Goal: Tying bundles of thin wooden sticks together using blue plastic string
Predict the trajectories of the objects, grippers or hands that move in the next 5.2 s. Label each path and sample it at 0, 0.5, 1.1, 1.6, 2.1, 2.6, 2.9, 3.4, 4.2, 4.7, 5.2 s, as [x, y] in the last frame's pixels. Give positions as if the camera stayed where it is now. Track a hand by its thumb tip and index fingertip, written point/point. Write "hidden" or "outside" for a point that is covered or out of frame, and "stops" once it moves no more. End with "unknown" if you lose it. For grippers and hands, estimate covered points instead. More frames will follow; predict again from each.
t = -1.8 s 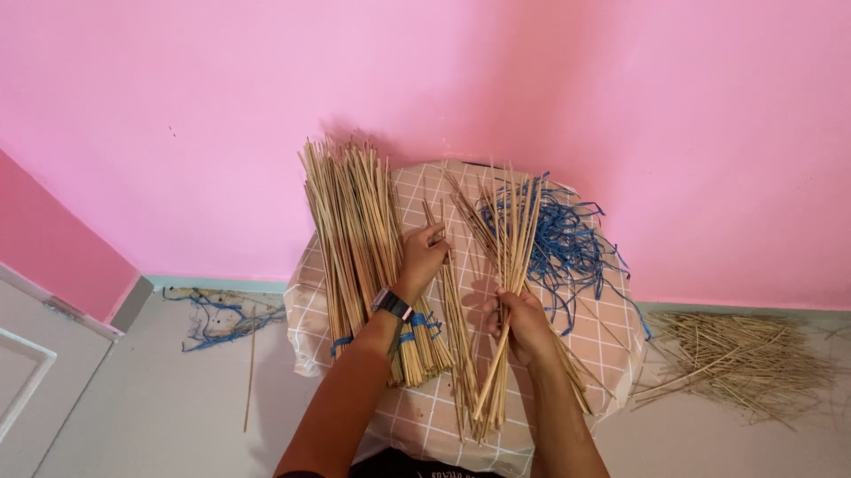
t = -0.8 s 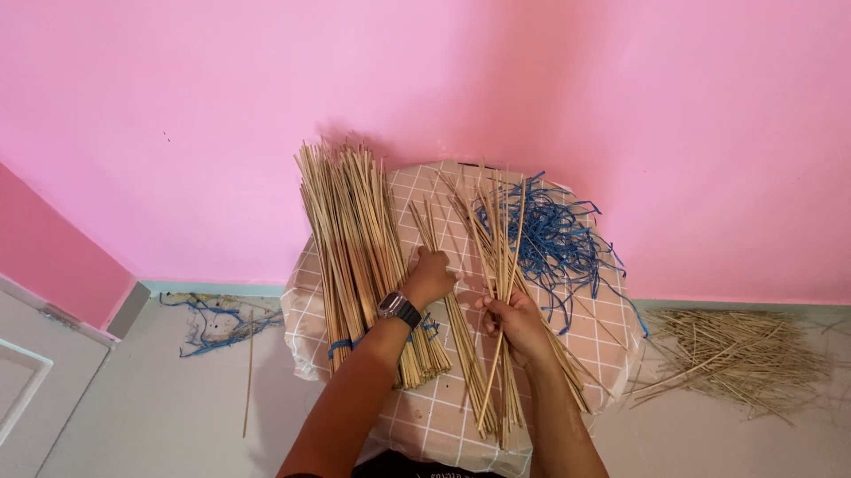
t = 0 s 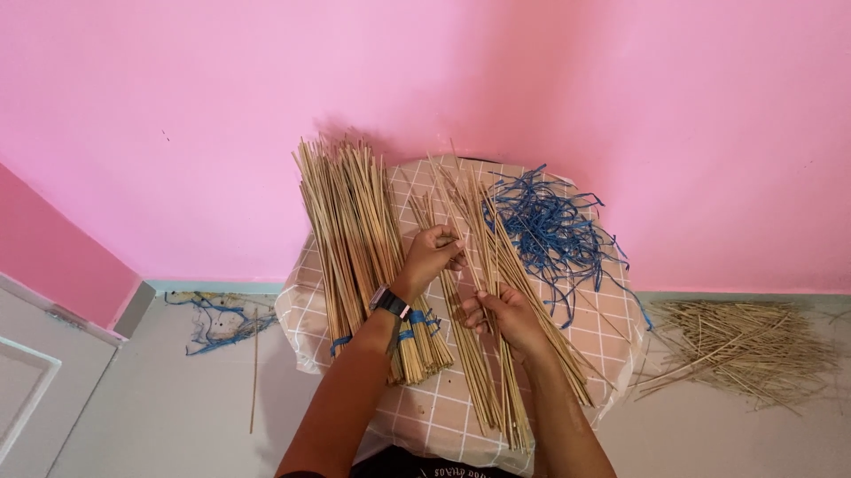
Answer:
left hand: [462, 242]/[458, 238] [444, 239]/[447, 232] [453, 270]/[449, 264] [454, 231]/[457, 232] [433, 223]/[437, 220] [439, 241]/[438, 239] [444, 259]/[437, 251] [452, 264]/[432, 246] [452, 251]/[446, 246] [468, 244]/[466, 244] [464, 237]/[460, 240]

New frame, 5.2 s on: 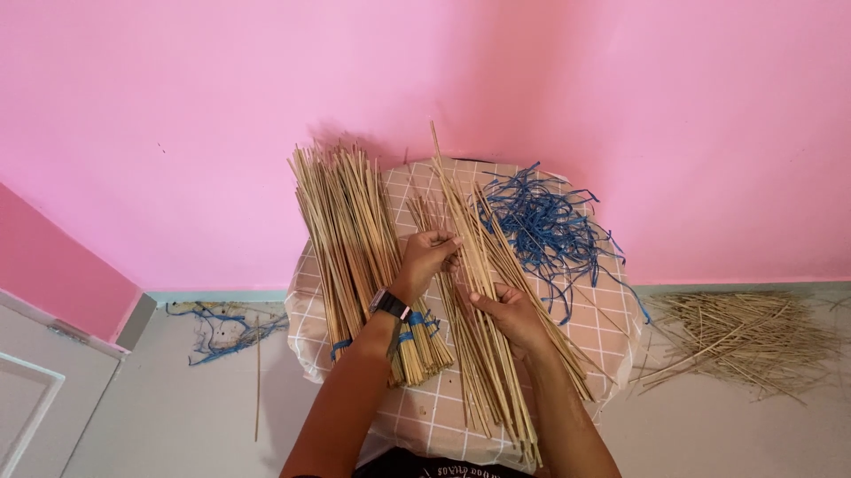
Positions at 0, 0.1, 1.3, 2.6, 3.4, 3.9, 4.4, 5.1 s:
left hand: [459, 237]/[455, 240] [457, 237]/[454, 240] [454, 237]/[455, 240] [437, 249]/[430, 238] [453, 266]/[431, 264] [451, 237]/[446, 238] [435, 230]/[437, 232] [436, 237]/[439, 235]
right hand: [477, 297]/[478, 297] [481, 293]/[480, 296] [488, 289]/[486, 289] [492, 289]/[483, 283] [478, 303]/[473, 293] [481, 292]/[475, 289] stops

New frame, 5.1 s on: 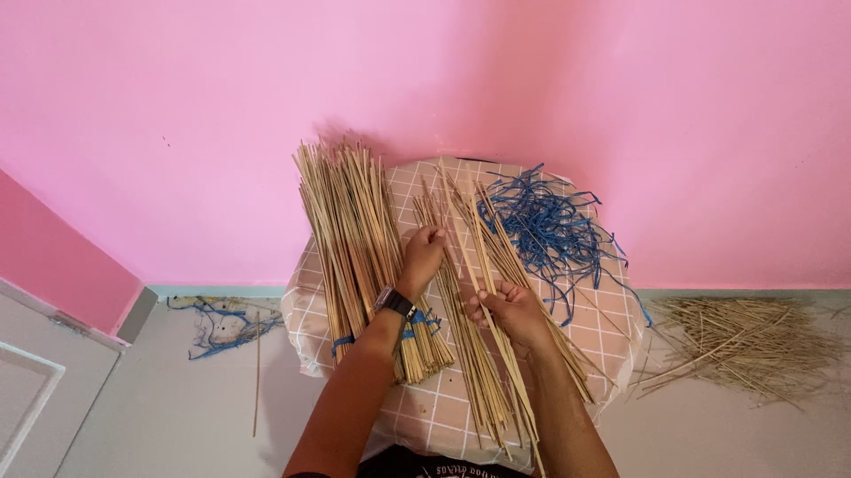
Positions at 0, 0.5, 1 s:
thin wooden stick: [480, 300] [473, 295] [462, 293]
left hand: [440, 235]/[443, 234] [458, 233]/[458, 235] [437, 224]/[450, 226]

